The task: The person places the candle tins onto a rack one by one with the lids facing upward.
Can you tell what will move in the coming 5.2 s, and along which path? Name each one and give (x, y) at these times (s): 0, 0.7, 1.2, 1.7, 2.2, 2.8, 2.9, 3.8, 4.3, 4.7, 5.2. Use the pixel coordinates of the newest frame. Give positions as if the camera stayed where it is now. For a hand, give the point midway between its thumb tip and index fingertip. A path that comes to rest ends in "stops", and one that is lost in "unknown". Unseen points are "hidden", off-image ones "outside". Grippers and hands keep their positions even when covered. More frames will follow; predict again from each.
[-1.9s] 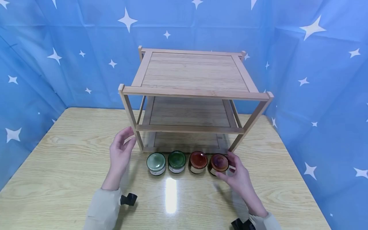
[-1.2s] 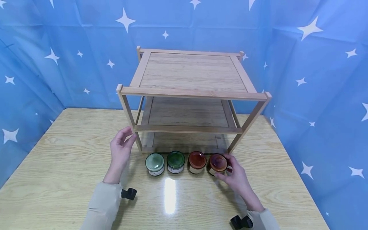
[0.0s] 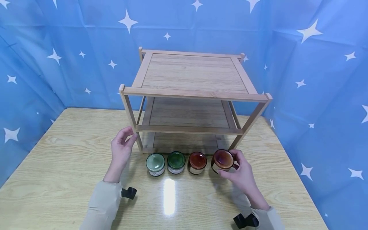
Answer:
amber candle jar with black lid: (223, 162) (226, 150) (225, 139) (220, 120) (206, 88) (181, 70) (178, 68) (164, 63) (162, 62) (159, 64) (158, 67)
right hand: (227, 162) (232, 151) (230, 140) (224, 119) (205, 86) (180, 69) (178, 67) (166, 63) (165, 60) (162, 59) (157, 59)

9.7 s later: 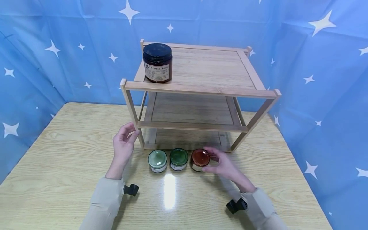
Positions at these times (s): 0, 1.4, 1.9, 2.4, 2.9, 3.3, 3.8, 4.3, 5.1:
reddish-brown candle jar with black lid: (200, 160) (202, 161) (205, 158) (208, 155) (210, 150) (212, 146) (215, 139) (213, 129) (202, 110)
right hand: (208, 159) (207, 162) (210, 159) (214, 156) (215, 151) (217, 147) (220, 140) (218, 128) (207, 108)

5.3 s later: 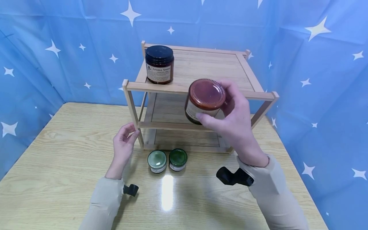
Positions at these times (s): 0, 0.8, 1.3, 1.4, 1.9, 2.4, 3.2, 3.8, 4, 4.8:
reddish-brown candle jar with black lid: (205, 102) (205, 70) (203, 61) (202, 60) (202, 58) (202, 59) (200, 58) (199, 58) (198, 58) (191, 64)
right hand: (207, 100) (207, 66) (204, 57) (203, 56) (204, 57) (202, 59) (202, 56) (203, 53) (203, 53) (191, 58)

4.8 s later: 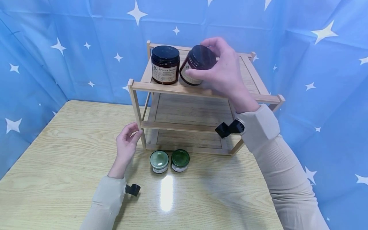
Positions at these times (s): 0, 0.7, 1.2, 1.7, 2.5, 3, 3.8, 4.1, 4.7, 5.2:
right hand: (198, 59) (193, 60) (201, 61) (214, 67) (218, 104) (210, 130) (205, 145) (201, 150) (194, 157) (190, 159)

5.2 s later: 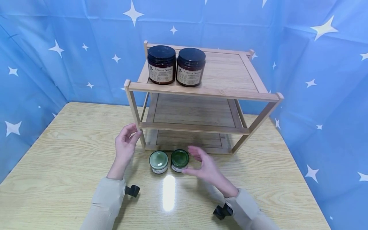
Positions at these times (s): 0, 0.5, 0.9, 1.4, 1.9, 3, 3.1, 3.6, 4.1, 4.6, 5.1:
dark green candle jar: (180, 160) (180, 160) (180, 160) (180, 161) (183, 160) (197, 156) (198, 155) (205, 152) (209, 146) (213, 142) (217, 137)
right hand: (189, 159) (186, 162) (185, 161) (184, 161) (187, 161) (202, 157) (203, 156) (210, 153) (214, 147) (218, 143) (222, 138)

